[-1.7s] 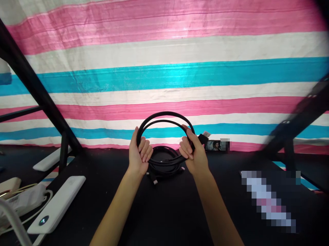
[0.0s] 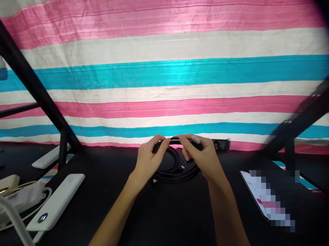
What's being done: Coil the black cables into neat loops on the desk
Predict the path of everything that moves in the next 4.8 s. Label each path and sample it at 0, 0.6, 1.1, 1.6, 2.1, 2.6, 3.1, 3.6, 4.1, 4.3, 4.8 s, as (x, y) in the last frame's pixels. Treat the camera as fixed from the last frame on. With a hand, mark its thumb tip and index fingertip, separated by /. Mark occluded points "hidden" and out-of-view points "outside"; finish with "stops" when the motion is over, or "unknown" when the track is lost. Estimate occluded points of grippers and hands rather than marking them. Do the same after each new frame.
black HDMI cable: (176, 160) (182, 155) (196, 131) (180, 128) (165, 132) (167, 148) (163, 155) stops
left hand: (169, 139)/(169, 148) (166, 138)/(160, 145) (170, 136)/(173, 137) (163, 136)/(169, 141) (157, 129)/(155, 142) (160, 148)/(154, 158) (155, 155)/(148, 164) (152, 152)/(146, 145) (152, 149)/(149, 153) (150, 144)/(147, 144) (169, 176)/(170, 169)
right hand: (179, 136)/(176, 144) (177, 136)/(174, 132) (219, 124)/(213, 134) (203, 126)/(198, 131) (176, 134)/(180, 128) (176, 150)/(177, 152) (171, 153)/(176, 157) (178, 154)/(181, 153) (179, 154)/(180, 157) (180, 153)/(182, 156) (178, 152)/(179, 154)

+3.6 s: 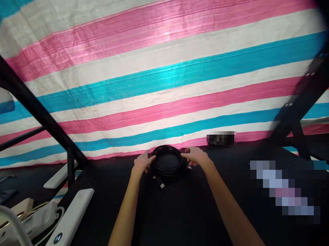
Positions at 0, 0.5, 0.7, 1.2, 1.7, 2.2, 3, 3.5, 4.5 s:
left hand: (156, 157)/(150, 151) (155, 154)/(153, 158) (153, 149)/(150, 150) (177, 179)/(176, 172) (177, 179)/(175, 173) (152, 158)/(147, 160) (145, 155)/(140, 156) (144, 154)/(139, 157) (146, 155)/(142, 158)
right hand: (182, 155)/(185, 154) (183, 155)/(185, 157) (184, 154)/(186, 156) (182, 153)/(184, 155) (183, 152)/(185, 155) (190, 152)/(190, 155) (184, 130)/(182, 144) (191, 127)/(203, 144) (190, 127)/(204, 144)

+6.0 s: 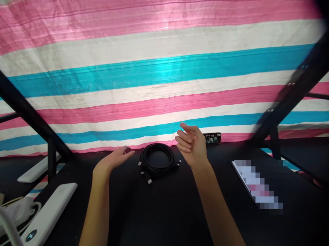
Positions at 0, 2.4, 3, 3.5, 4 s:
black HDMI cable: (157, 156) (126, 163) (124, 163) (127, 163) (112, 167)
black HDMI cable: (157, 162) (127, 166) (125, 167) (128, 166) (113, 170)
coiled black cable: (158, 165) (128, 169) (126, 169) (129, 169) (114, 173)
left hand: (137, 151)/(133, 152) (153, 157)/(141, 162) (144, 152)/(138, 155) (149, 160)/(143, 156) (133, 157)/(129, 154)
right hand: (184, 127)/(185, 128) (158, 139)/(160, 150) (145, 166)/(145, 166) (147, 174)/(148, 175) (156, 165)/(156, 159)

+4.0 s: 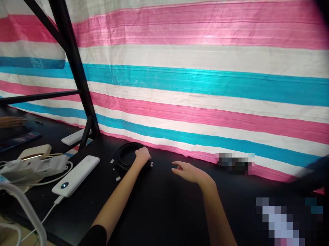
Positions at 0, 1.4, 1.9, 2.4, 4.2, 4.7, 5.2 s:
black HDMI cable: (131, 155) (124, 149) (125, 152) (125, 148) (173, 164) (177, 170) (184, 174)
black HDMI cable: (131, 159) (125, 154) (125, 155) (125, 152) (163, 164) (156, 146) (150, 130)
coiled black cable: (131, 161) (126, 156) stops
left hand: (149, 153)/(146, 150) (119, 136)/(115, 136) (124, 141)/(119, 139) (123, 135)/(118, 135) (163, 131)/(169, 136) unknown
right hand: (172, 169)/(172, 163) (176, 171)/(176, 165) (177, 171)/(178, 165) (178, 170)/(178, 165) (180, 149)/(179, 150) (186, 156)/(183, 153) (186, 160)/(187, 166)

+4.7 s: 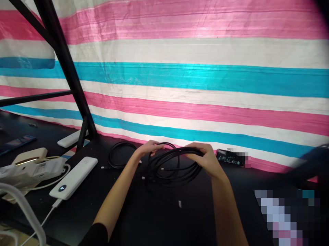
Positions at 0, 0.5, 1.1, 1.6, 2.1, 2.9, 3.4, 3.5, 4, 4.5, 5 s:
black HDMI cable: (175, 167) (183, 171) (180, 175) (198, 170) (192, 175) (189, 167) (195, 161) (194, 164) (188, 167) (189, 163) (180, 163)
black HDMI cable: (154, 145) (146, 128) (123, 117) (95, 123) (104, 115) (157, 149) (173, 144) (171, 146) (165, 150) (147, 130) (134, 120)
right hand: (183, 153)/(181, 150) (184, 157)/(185, 163) (186, 165)/(183, 157) (219, 143)/(211, 145) (191, 158)/(187, 154) (188, 146)/(182, 143) (192, 138)/(187, 131) (188, 140)/(182, 134) (190, 141)/(186, 142) (202, 137)/(194, 139) (199, 137)/(190, 140)

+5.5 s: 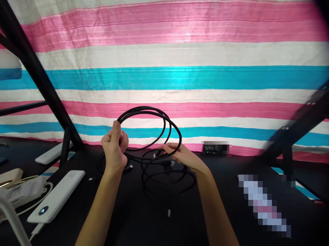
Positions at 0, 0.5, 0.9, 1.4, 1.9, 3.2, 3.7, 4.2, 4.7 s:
black HDMI cable: (168, 175) (170, 178) (166, 179) (164, 167) (166, 159) (155, 165) (154, 162) (149, 164) (149, 160)
black HDMI cable: (148, 133) (155, 135) (150, 134) (146, 134) (132, 127) (139, 132) (140, 134) (137, 134) (128, 130)
left hand: (118, 120)/(116, 144) (123, 124)/(122, 148) (122, 119)/(121, 143) (120, 118)/(116, 141) (100, 116)/(103, 143) (121, 122)/(113, 149) (126, 120)/(113, 140) (123, 117)/(112, 137) (105, 117)/(97, 140)
right hand: (163, 146)/(158, 150) (165, 154)/(160, 152) (165, 158)/(159, 157) (171, 144)/(166, 145) (177, 135)/(175, 136) (162, 157)/(156, 151) (157, 150)/(155, 150) (167, 139)/(163, 139) (158, 148)/(162, 138)

